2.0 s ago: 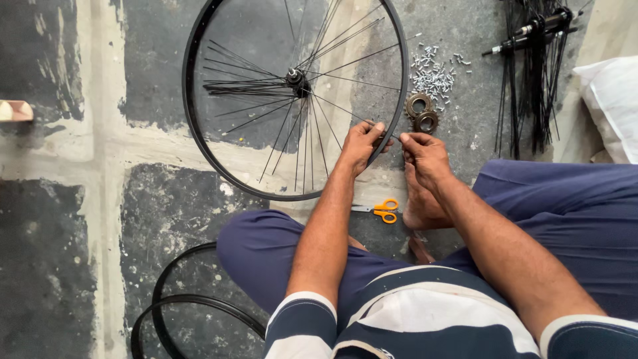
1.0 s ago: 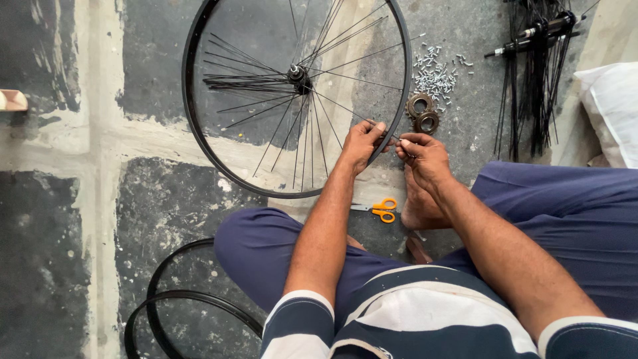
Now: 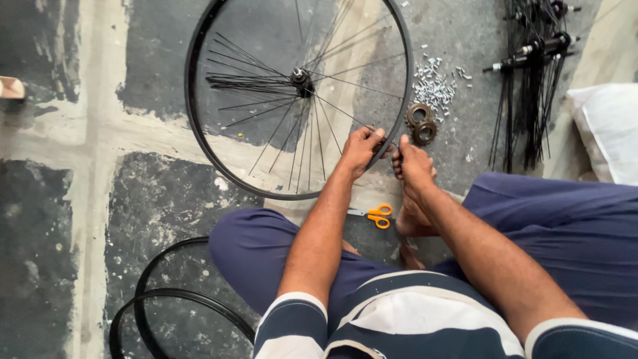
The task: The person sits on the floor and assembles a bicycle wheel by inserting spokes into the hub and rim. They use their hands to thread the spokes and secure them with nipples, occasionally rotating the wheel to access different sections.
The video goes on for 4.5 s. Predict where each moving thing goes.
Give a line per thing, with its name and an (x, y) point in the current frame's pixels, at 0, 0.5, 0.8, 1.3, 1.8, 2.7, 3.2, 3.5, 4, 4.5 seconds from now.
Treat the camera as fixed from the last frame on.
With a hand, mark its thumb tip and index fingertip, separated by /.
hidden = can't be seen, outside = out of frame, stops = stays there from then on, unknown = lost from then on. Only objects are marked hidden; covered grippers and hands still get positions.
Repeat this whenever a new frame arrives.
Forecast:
black spoked bicycle wheel: (301, 81) (301, 84) (306, 92) (307, 83) (308, 86) (322, 80) stops
left hand: (381, 130)/(381, 137) (381, 133)/(382, 140) (387, 141)/(386, 149) (369, 147)/(369, 151) (378, 158)/(374, 162) (389, 153)/(386, 155) (386, 142)/(389, 149) stops
right hand: (405, 138)/(397, 156) (408, 142)/(394, 161) (406, 137)/(399, 151) (411, 127)/(413, 135) (415, 127)/(418, 136) (422, 118)/(419, 121) (436, 108)/(429, 119) (434, 131)/(430, 125) (409, 150)/(405, 156) (402, 159)/(405, 155)

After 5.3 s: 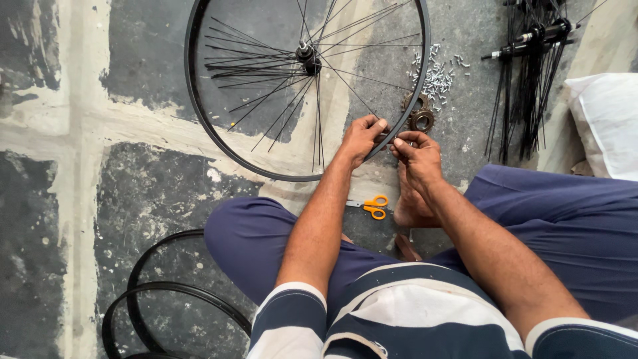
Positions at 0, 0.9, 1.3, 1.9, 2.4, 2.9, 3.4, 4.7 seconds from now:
black spoked bicycle wheel: (308, 58) (307, 58) (307, 59) (308, 60) (303, 56) (300, 48) (281, 44) (281, 33)
left hand: (384, 121)/(387, 129) (383, 122)/(386, 130) (384, 123)/(387, 131) (384, 125)/(386, 133) (381, 121)/(383, 128) (374, 125)/(368, 125) (347, 134)/(340, 133) (259, 198)/(258, 189)
right hand: (398, 140)/(400, 135) (402, 133)/(395, 142) (402, 132)/(396, 143) (403, 133)/(394, 147) (405, 134)/(392, 142) (409, 125)/(408, 136) (440, 81)/(437, 73) (453, 264)/(447, 243)

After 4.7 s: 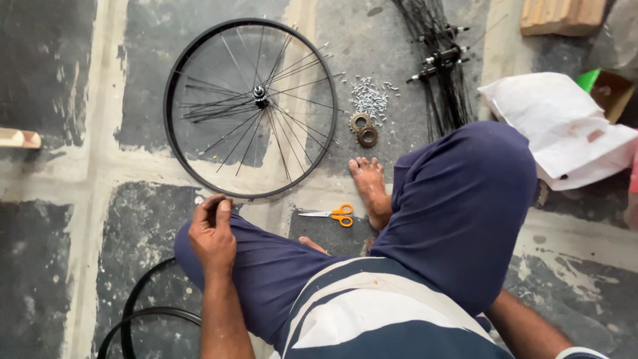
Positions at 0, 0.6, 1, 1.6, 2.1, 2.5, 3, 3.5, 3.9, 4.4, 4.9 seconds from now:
black spoked bicycle wheel: (253, 104) (253, 104) (253, 104) (236, 82) (235, 86) (215, 106) (229, 101) (225, 97) (210, 109) (250, 27) (250, 27)
grooved wooden block: (546, 16) (546, 16) (546, 16) (546, 16) (546, 16) (546, 16) outside (514, 16) (438, 33) (404, 39) (444, 31)
brown plastic stool: hidden hidden hidden (506, 222) (532, 205) (480, 180) (480, 180) (480, 180) (480, 180) (480, 180) hidden
left hand: (225, 202)/(225, 196) (251, 164)/(249, 158) (307, 161)/(299, 147) (307, 136)/(307, 117) (294, 141)/(297, 127) (287, 165)/(283, 150) (287, 168)/(288, 155) (291, 168)/(293, 151) (285, 172)/(287, 157) (361, 112)/(351, 98) (411, 106)/(398, 63)
right hand: (430, 268)/(425, 250) (439, 284)/(432, 264) (462, 277)/(452, 260) (493, 280)/(480, 264) (472, 251)/(472, 240) (516, 48)/(547, 39) (513, 42)/(570, 31) (508, 69)/(511, 66) (450, 87)/(430, 80) (423, 95)/(408, 88) (432, 26)/outside

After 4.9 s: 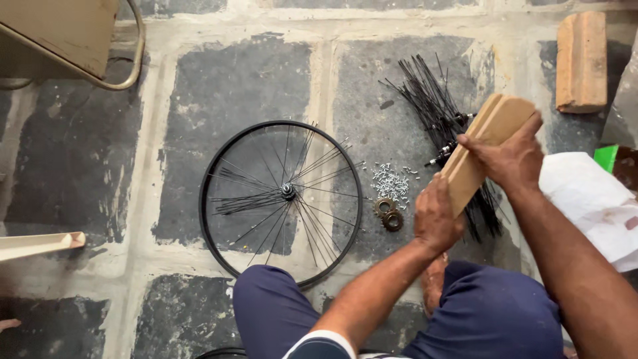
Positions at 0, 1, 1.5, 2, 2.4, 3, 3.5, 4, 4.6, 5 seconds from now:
black spoked bicycle wheel: (284, 199) (284, 199) (284, 199) (284, 199) (305, 186) (310, 199) (307, 225) (300, 233) (277, 251) (275, 241)
left hand: (456, 210)/(440, 175) (331, 179)/(325, 169) (327, 203)/(318, 197) (361, 217)/(350, 215) (354, 211)/(331, 209) (330, 219)/(331, 221) (332, 242)/(337, 243) (349, 233)/(349, 231) (332, 228)/(328, 228) (296, 221)/(300, 216)
right hand: (469, 143)/(539, 113) (568, 236)/(591, 209) unknown

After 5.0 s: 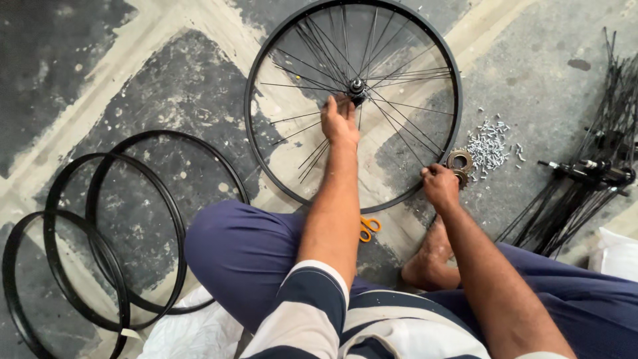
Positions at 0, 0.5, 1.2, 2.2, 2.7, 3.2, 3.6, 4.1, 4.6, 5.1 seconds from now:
black spoked bicycle wheel: (355, 98) (349, 105) (374, 117) (351, 92) (359, 93) (345, 89) (332, 89) (328, 89) stops
handful of silver spoke nipples: hidden hidden hidden (475, 152) (490, 160) (483, 168) (469, 178) (445, 183) (436, 178) (440, 177)
left hand: (329, 96)/(335, 95) (314, 99)/(321, 102) (395, 153)/(393, 157) (393, 166)/(392, 171) (403, 161)/(399, 166) (415, 154)/(415, 155) stops
right hand: (424, 168)/(428, 167) (389, 191)/(386, 195) (381, 200)/(380, 201) (463, 169)/(460, 154) (495, 152)/(498, 149) (481, 156)/(479, 152) (469, 158)/(467, 163) (444, 170)/(443, 166) (439, 164)/(435, 160) (439, 163)/(437, 159)

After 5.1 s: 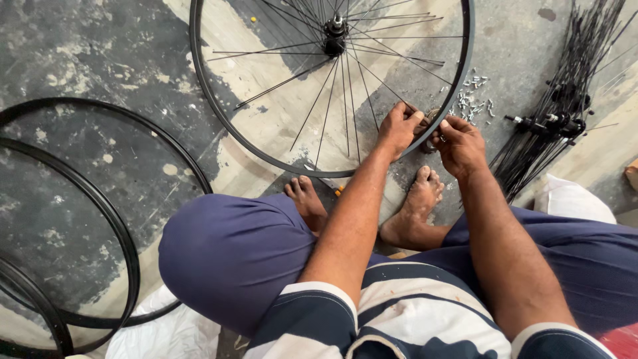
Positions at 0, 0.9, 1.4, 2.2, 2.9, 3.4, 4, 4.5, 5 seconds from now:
black spoked bicycle wheel: (334, 38) (339, 35) (343, 32) (343, 32) (338, 33) (345, 29) (336, 24) stops
left hand: (420, 114)/(418, 114) (427, 115)/(422, 114) (429, 114)/(425, 113) (428, 114)/(424, 113) (423, 106)/(419, 106) (395, 106)/(383, 101) (422, 112)/(419, 116) (422, 112)/(413, 117) (422, 112)/(412, 119)
right hand: (443, 122)/(440, 118) (442, 128)/(439, 126) (445, 122)/(438, 134) (447, 120)/(439, 132) (438, 122)/(433, 119) (455, 109)/(449, 116) (454, 121)/(451, 120) (434, 133)/(435, 126) (424, 134)/(426, 128)

